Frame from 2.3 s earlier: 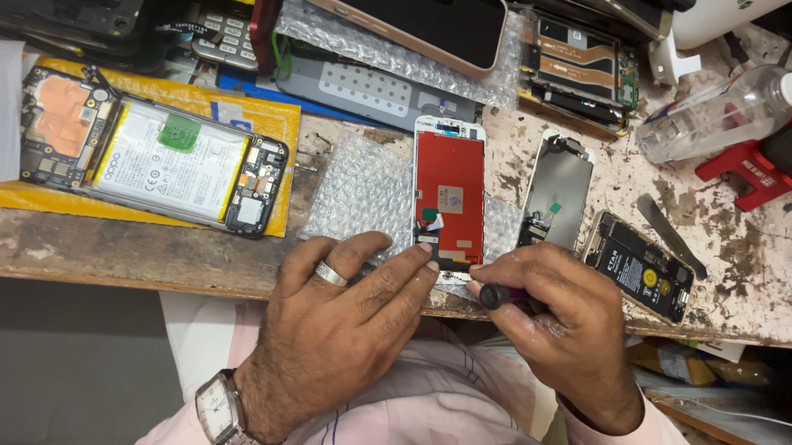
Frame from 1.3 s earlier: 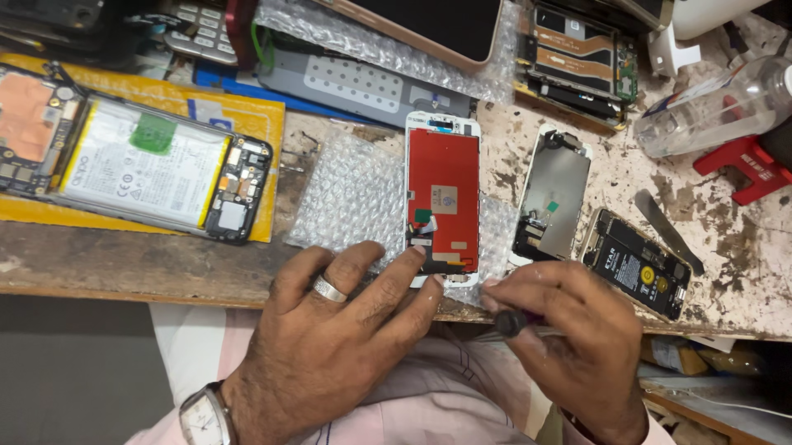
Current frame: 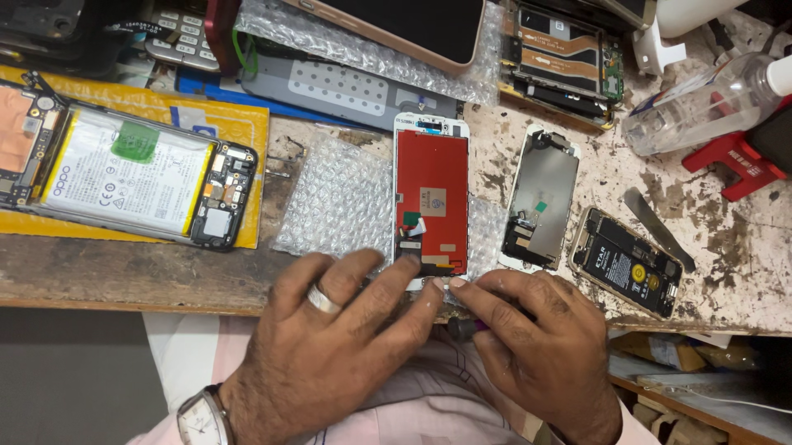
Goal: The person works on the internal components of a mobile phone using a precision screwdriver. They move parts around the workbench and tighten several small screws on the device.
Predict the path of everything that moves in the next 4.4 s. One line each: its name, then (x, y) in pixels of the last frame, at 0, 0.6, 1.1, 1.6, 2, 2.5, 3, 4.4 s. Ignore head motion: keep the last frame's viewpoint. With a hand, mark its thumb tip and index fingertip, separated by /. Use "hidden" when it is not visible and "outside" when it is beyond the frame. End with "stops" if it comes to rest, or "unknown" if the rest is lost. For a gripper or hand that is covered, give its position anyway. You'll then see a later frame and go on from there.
purple and black precision screwdriver: (468, 326) (570, 300) (666, 275) (653, 278) (661, 272) (670, 275) (617, 287) (632, 330)
left hand: (413, 335)/(430, 288) (420, 324)/(433, 282) (420, 326)/(441, 293) (419, 314)/(440, 290) (421, 310)/(433, 295) (428, 321)/(439, 298) (462, 278)/(467, 251) (474, 285)/(476, 267)
right hand: (480, 325)/(460, 284) (492, 336)/(478, 295) (637, 255)/(699, 240) (627, 267)/(708, 248) (636, 266)/(712, 248) (650, 269)/(720, 252) (608, 285)/(663, 255) (609, 322)/(726, 320)

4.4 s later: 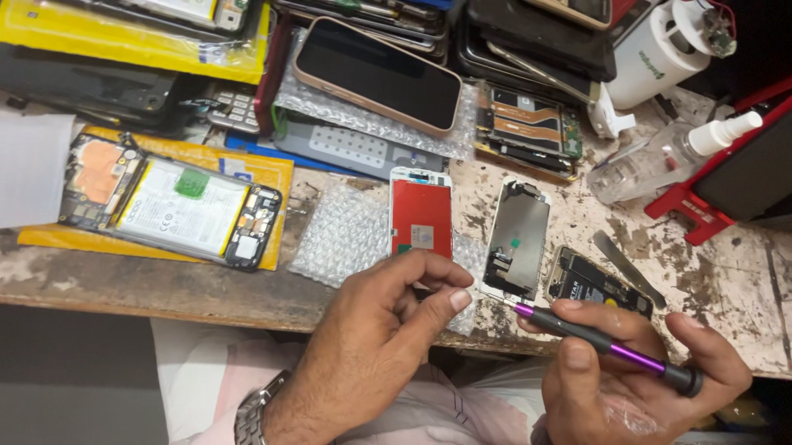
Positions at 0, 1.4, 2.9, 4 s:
purple and black precision screwdriver: (596, 340) (577, 341) stops
right hand: (575, 332)/(673, 328) (552, 331)/(635, 328) (554, 328)/(637, 335) (553, 330)/(632, 335)

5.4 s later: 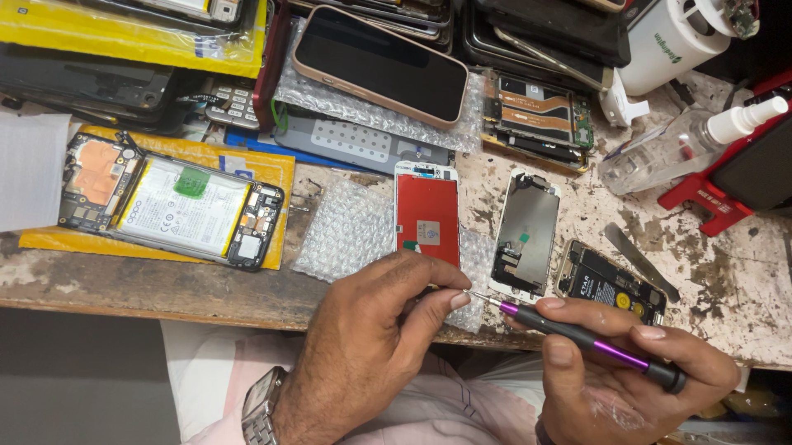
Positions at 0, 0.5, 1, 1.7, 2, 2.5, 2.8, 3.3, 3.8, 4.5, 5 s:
purple and black precision screwdriver: (582, 337) (581, 336) (577, 335) (593, 327) (581, 322) (543, 316) (532, 313) (511, 304) (487, 297) (473, 296) (473, 293)
left hand: (452, 298)/(457, 285) (451, 294)/(455, 286) (451, 296)/(453, 287) (424, 324)/(431, 294) (418, 359)/(435, 308) (432, 350)/(428, 301) (426, 342)/(423, 291) (415, 349)/(422, 294) (411, 355)/(417, 304) stops
right hand: (558, 327)/(640, 334) (555, 329)/(639, 332) (549, 327)/(625, 329) (567, 316)/(647, 317) (558, 315)/(641, 312) (527, 316)/(589, 285) (518, 311)/(573, 278) (494, 318)/(520, 265) (503, 330)/(504, 289) (490, 337)/(486, 297) (493, 327)/(487, 286)

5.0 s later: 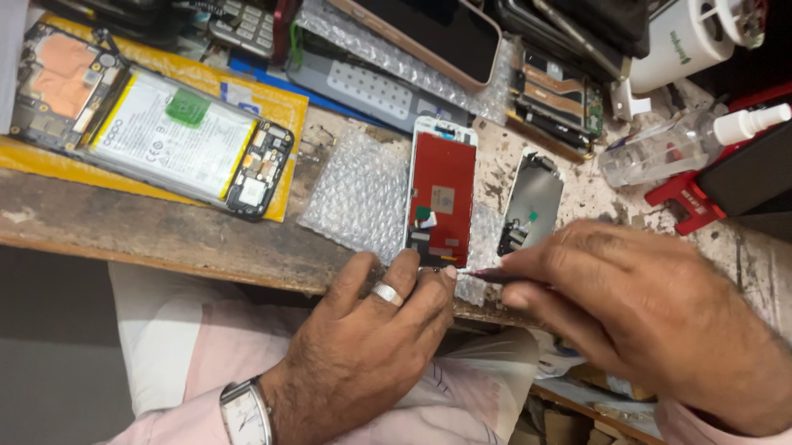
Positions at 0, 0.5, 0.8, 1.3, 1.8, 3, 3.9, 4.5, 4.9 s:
purple and black precision screwdriver: (500, 276) (492, 280) (509, 279) (498, 285) (516, 281) (618, 310) (676, 242) (662, 290) (648, 307)
left hand: (430, 337)/(439, 287) (427, 337)/(438, 288) (424, 332)/(442, 276) (423, 335)/(439, 276) (424, 330)/(437, 279) (432, 320)/(437, 276) (382, 351)/(412, 316) (536, 252)/(534, 225) (529, 255)/(529, 255)
right hand: (519, 312)/(514, 270) (519, 324)/(517, 284) (507, 304)/(509, 269) (517, 318)/(512, 282) (502, 306)/(512, 264) (606, 310)/(662, 305) (661, 243)/(706, 239) (647, 285)/(716, 286) (639, 304)/(703, 306)

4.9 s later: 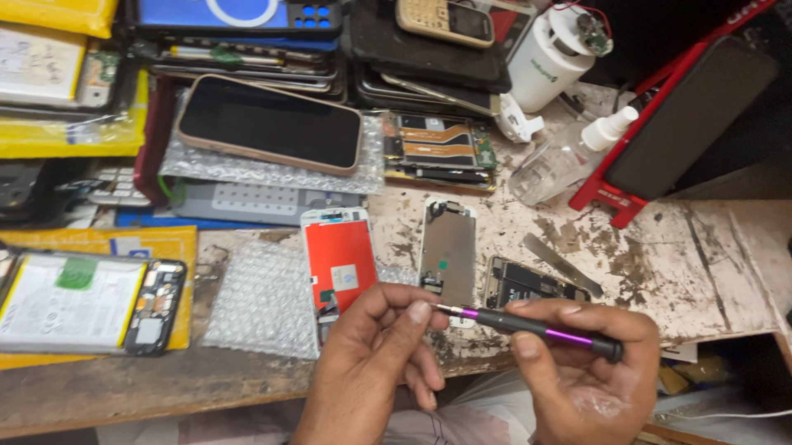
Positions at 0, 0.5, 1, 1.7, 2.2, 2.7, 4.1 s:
purple and black precision screwdriver: (535, 328) (544, 351) (539, 352) (542, 360) (542, 362) (545, 364) (552, 369)
left hand: (418, 309)/(430, 306) (423, 315)/(436, 306) (424, 313)/(440, 310) (425, 314)/(438, 308) (428, 317)/(435, 309) (427, 317)/(437, 312) (442, 311)/(450, 307)
right hand: (527, 327)/(579, 313) (533, 354)/(593, 339) (523, 348)/(593, 343) (529, 354)/(589, 349) (531, 362)/(591, 353) (530, 365)/(592, 353) (548, 374)/(572, 363)

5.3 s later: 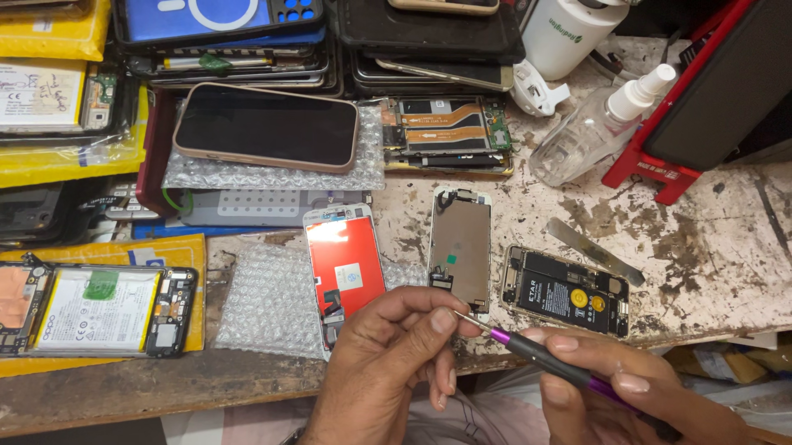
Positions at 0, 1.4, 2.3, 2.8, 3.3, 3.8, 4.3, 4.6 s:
purple and black precision screwdriver: (574, 375) (461, 349) (443, 350) (447, 356) (423, 357) (403, 355) (374, 341) (339, 351)
left hand: (442, 312)/(457, 306) (337, 414)/(341, 365) (334, 411)/(339, 354) (336, 409)/(342, 363) (333, 412)/(340, 361) (329, 412)/(334, 368) (322, 414)/(325, 384) (322, 414)/(328, 385)
right hand: (561, 377)/(611, 351) (457, 354)/(491, 318) (440, 358)/(466, 319) (445, 361)/(467, 322) (424, 366)/(437, 330) (412, 371)/(402, 342) (396, 367)/(380, 328) (386, 396)/(348, 362)

